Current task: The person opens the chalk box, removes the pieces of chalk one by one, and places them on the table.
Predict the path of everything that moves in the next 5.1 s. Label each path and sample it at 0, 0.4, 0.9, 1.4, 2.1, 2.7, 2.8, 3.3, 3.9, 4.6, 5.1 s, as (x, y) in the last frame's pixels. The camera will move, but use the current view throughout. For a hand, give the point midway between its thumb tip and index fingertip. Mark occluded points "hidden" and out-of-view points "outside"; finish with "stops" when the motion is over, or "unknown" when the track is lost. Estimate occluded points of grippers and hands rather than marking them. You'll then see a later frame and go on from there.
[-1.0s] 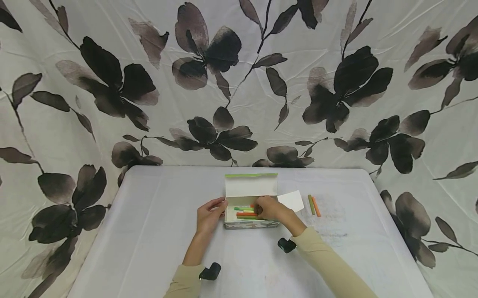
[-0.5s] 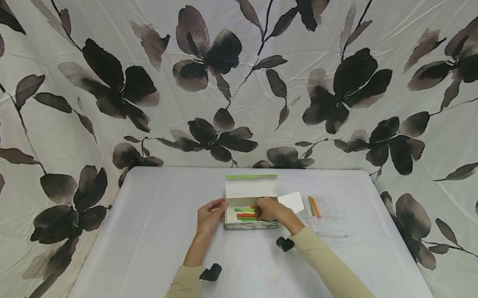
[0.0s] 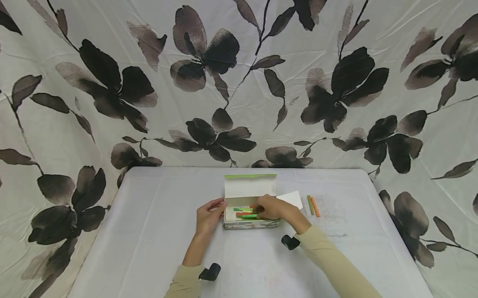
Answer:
green chalk stick: (250, 216) (256, 205) (272, 191) (296, 180) (317, 191) (320, 204) stops
right hand: (248, 215) (254, 206) (270, 195) (291, 184) (310, 194) (314, 206) (313, 207) (314, 205) (306, 190) (280, 187) (262, 197)

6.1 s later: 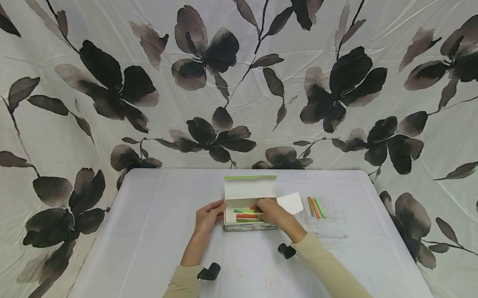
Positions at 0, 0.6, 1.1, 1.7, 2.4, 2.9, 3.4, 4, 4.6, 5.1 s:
pale yellow chalk stick: (252, 211) (252, 211) (254, 209) (269, 194) (301, 184) (320, 191) (328, 205) (324, 209) stops
right hand: (250, 213) (248, 211) (252, 210) (266, 199) (294, 189) (312, 196) (321, 209) (320, 213) (317, 199) (303, 185)

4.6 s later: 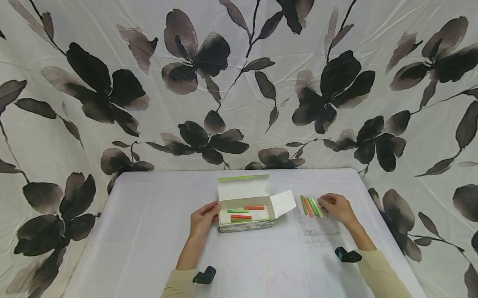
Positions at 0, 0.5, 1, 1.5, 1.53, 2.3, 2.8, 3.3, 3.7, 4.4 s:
red-orange chalk stick: (240, 217) (240, 217) (240, 217) (240, 217) (240, 217) (240, 217) (239, 220) (241, 214) (250, 205) (275, 188)
right hand: (310, 199) (296, 186) (273, 188) (251, 205) (250, 206) (236, 218) (236, 220) (238, 215) (247, 208) (271, 193)

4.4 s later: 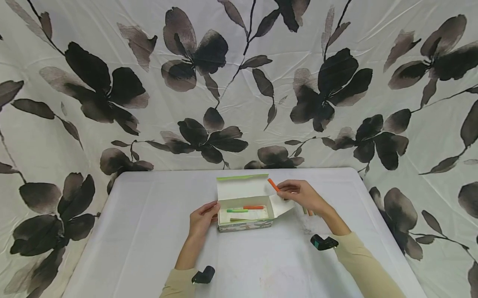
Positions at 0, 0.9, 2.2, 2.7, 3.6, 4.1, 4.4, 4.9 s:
red-orange chalk stick: (274, 185) (311, 192) (320, 207) stops
right hand: (270, 190) (305, 195) (316, 211) (312, 200) (281, 186) (259, 195) (249, 203) (237, 213)

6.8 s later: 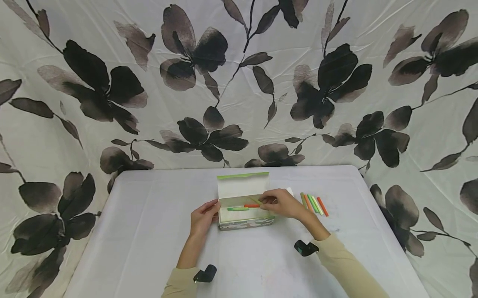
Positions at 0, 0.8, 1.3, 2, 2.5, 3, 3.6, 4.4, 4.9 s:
olive green chalk stick: (258, 201) (285, 201) (305, 206) (311, 220) (308, 223) stops
right hand: (253, 204) (280, 206) (299, 210) (304, 222) (302, 226) (303, 223) (300, 200) (271, 190) (252, 197)

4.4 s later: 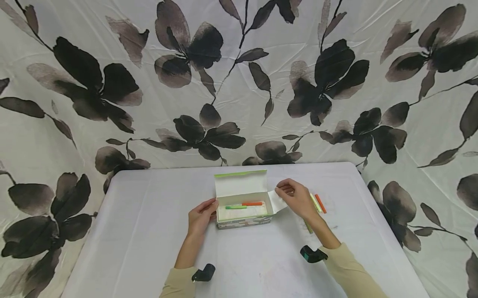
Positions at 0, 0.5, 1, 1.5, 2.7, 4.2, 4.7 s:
green chalk stick: (235, 208) (235, 208) (235, 208) (235, 208) hidden (260, 191) (281, 189)
right hand: (269, 187) (250, 195) (237, 205) (232, 208) unknown

